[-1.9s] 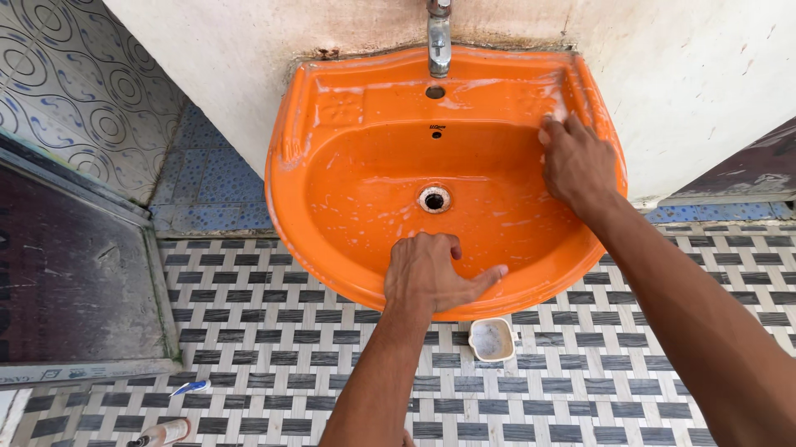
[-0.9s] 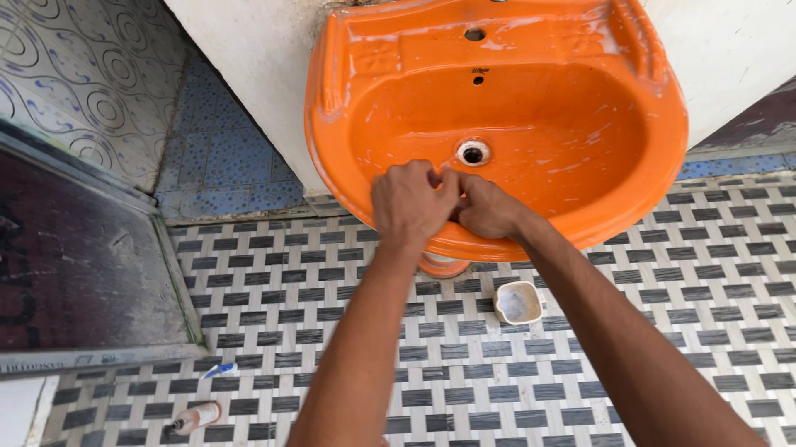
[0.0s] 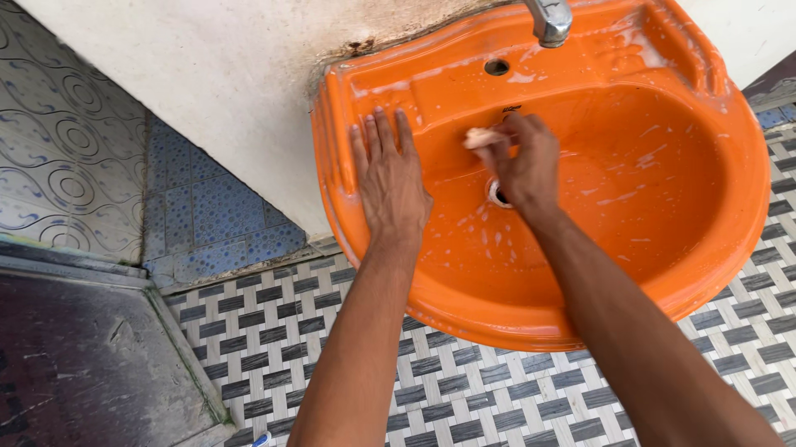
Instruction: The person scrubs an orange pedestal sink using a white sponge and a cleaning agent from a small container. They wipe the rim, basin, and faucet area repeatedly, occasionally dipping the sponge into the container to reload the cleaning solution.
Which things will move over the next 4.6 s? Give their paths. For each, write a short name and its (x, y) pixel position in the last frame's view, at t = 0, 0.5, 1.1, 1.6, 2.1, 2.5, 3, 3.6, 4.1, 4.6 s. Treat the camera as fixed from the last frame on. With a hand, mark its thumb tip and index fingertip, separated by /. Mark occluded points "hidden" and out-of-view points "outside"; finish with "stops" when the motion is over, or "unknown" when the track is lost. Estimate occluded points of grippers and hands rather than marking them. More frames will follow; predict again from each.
small white sponge: (483, 138) (607, 80) (436, 122) (488, 144) (570, 96) (469, 109) (451, 135) (595, 77) (422, 116) (444, 100)
left hand: (410, 188)/(397, 113) (411, 137)/(405, 99) (406, 133)/(406, 100) (408, 129)/(403, 102) (408, 125)/(402, 99) (409, 123)/(403, 101) (408, 126)/(404, 99) (408, 125)/(403, 101) (409, 127)/(404, 101) (412, 144)/(402, 103)
right hand: (486, 143)/(499, 132) (595, 90)/(603, 99) (439, 139)/(444, 138) (507, 141)/(505, 135) (566, 114)/(568, 118) (474, 123)/(481, 127) (466, 142)/(467, 134) (593, 94)/(601, 95) (445, 129)/(437, 117) (470, 99)/(453, 93)

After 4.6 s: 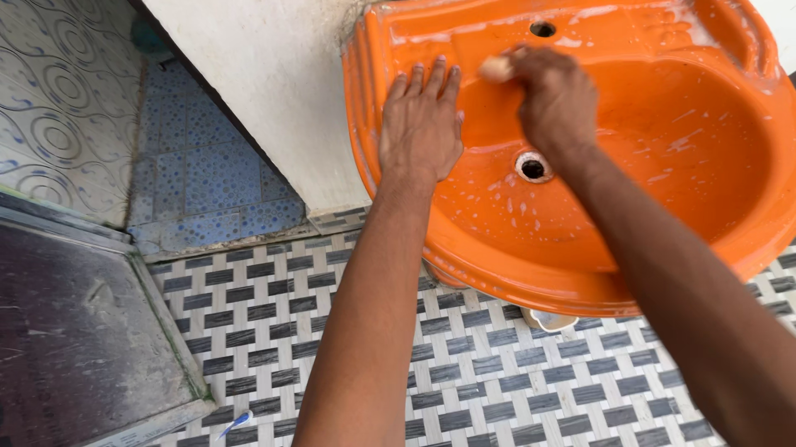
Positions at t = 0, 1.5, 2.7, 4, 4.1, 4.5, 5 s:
small white sponge: (496, 68) (419, 57) (728, 226) (517, 147) (483, 158) (573, 155) (533, 190)
left hand: (457, 111)/(451, 67) (433, 162)/(409, 82) (696, 306)/(607, 269) (581, 245)/(506, 172) (579, 246)/(504, 170) (567, 251)/(500, 178) (518, 230)/(483, 218)
right hand: (524, 70)/(507, 61) (425, 91)/(412, 78) (754, 248)/(716, 230) (543, 146)/(534, 133) (513, 159)/(504, 148) (606, 144)/(602, 145) (553, 198)/(539, 187)

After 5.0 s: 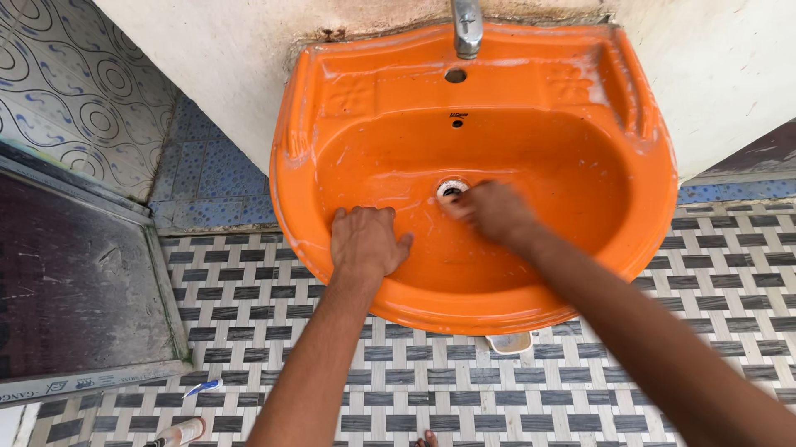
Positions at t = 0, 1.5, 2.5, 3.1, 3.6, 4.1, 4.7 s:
small white sponge: (453, 207) hidden (507, 289) (620, 292) (524, 317) (524, 316) hidden
left hand: (410, 240)/(385, 227) (434, 276)/(421, 288) (502, 293)/(470, 297) (505, 284)/(463, 266) (521, 328)/(531, 316) (522, 342)/(523, 335) (514, 322)/(514, 315)
right hand: (469, 217)/(460, 205) (447, 288)/(456, 284) (514, 307)/(530, 296) (616, 316)/(629, 298) (528, 330)/(533, 323) (520, 336)/(528, 319) (524, 308)/(515, 306)

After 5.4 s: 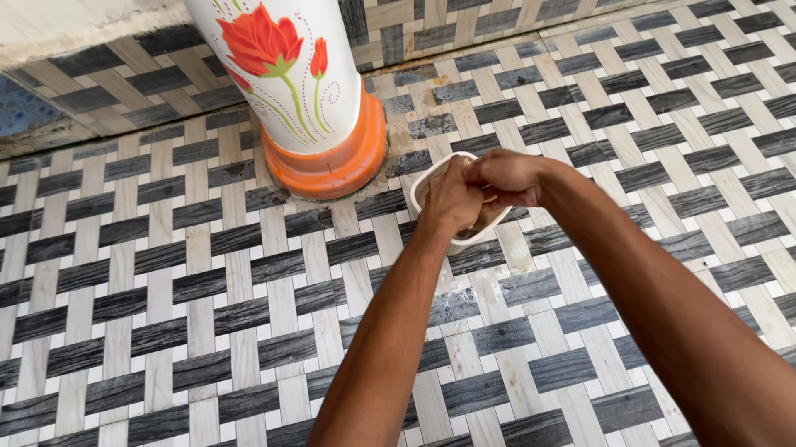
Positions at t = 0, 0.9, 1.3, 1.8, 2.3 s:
small white sponge: hidden hidden hidden (466, 216) (466, 182)
small cream plastic container: (458, 201) (454, 213) (449, 226) stops
left hand: (479, 187)/(471, 179) (461, 219)/(455, 193) (458, 245)/(443, 218) (470, 217)/(447, 180) (489, 231)/(462, 175)
right hand: (463, 172)/(461, 189) (460, 201)/(450, 201) (455, 231)/(448, 208) (448, 181)/(445, 187) (452, 184)/(450, 201)

